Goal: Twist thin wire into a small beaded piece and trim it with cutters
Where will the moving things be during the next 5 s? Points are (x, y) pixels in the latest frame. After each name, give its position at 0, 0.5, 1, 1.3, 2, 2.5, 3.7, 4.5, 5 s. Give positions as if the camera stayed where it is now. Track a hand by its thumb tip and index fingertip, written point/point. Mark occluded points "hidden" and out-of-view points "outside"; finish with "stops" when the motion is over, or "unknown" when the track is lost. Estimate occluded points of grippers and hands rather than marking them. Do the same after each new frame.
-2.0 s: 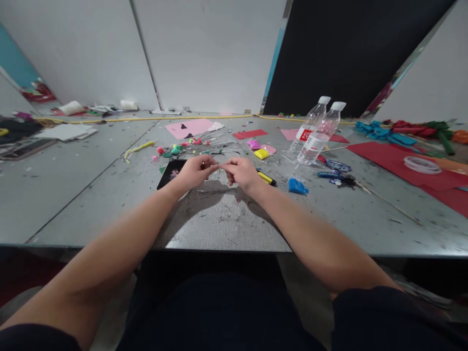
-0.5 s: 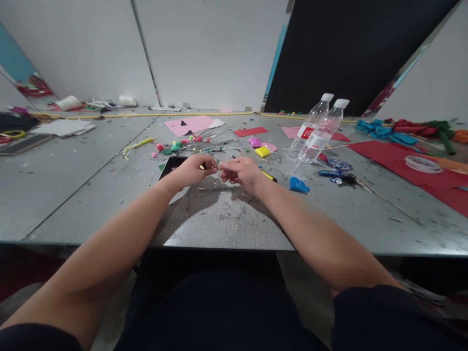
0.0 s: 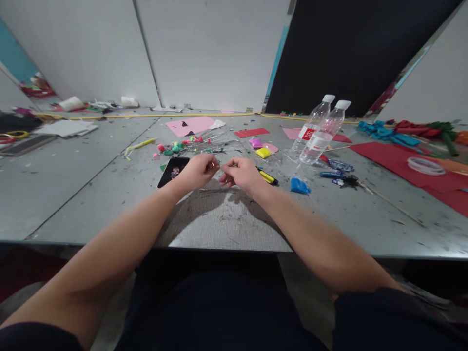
left hand: (218, 170)/(215, 171) (220, 160)/(214, 164) (222, 171)/(221, 172) (222, 173)/(219, 175) (223, 174)/(217, 173) (221, 172)/(213, 170) (223, 166)/(217, 165) (222, 167)/(220, 168) (219, 168)/(218, 168)
right hand: (219, 168)/(224, 169) (217, 166)/(220, 164) (216, 174)/(221, 172) (214, 177)/(220, 175) (223, 173)/(222, 175) (217, 174)/(218, 174) (215, 172)/(224, 172) (221, 166)/(225, 168) (217, 163)/(223, 170)

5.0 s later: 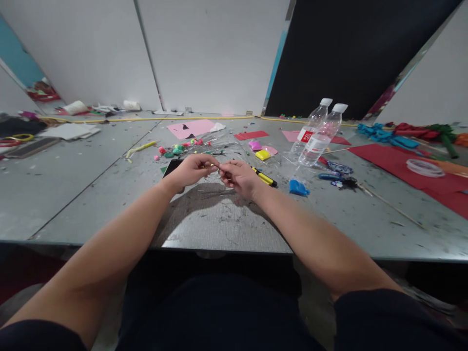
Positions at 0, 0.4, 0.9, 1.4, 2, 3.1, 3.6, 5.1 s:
left hand: (218, 170)/(218, 170) (217, 168)/(216, 168) (220, 174)/(219, 175) (216, 166)/(216, 168) (216, 166)/(214, 169) (222, 168)/(213, 170) (221, 165)/(213, 169) (219, 174)/(206, 170)

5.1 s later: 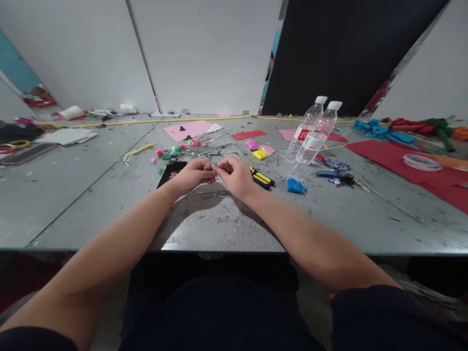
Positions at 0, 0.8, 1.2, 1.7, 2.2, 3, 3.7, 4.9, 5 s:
left hand: (216, 176)/(203, 172) (216, 175)/(198, 174) (218, 174)/(201, 173) (218, 171)/(209, 172) (219, 180)/(219, 172) (215, 179)/(218, 175) (213, 167)/(210, 165) (218, 174)/(210, 175) (218, 175)/(209, 176)
right hand: (211, 168)/(216, 170) (208, 175)/(211, 173) (209, 172)/(216, 176) (210, 170)/(215, 174) (213, 176)/(222, 176) (219, 177)/(226, 176) (215, 171)/(216, 169) (217, 173)/(222, 171) (217, 174)/(222, 172)

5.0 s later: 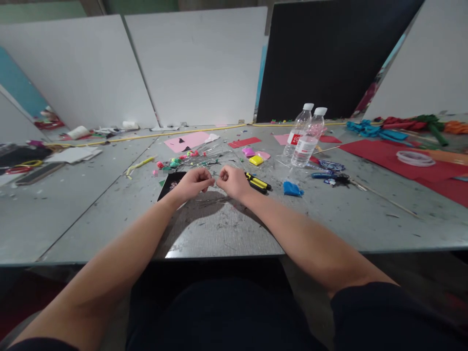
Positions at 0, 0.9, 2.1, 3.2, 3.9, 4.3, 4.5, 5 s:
right hand: (217, 181)/(221, 179) (209, 186)/(215, 183) (209, 186)/(215, 185) (210, 187)/(217, 180) (212, 183)/(215, 181) stops

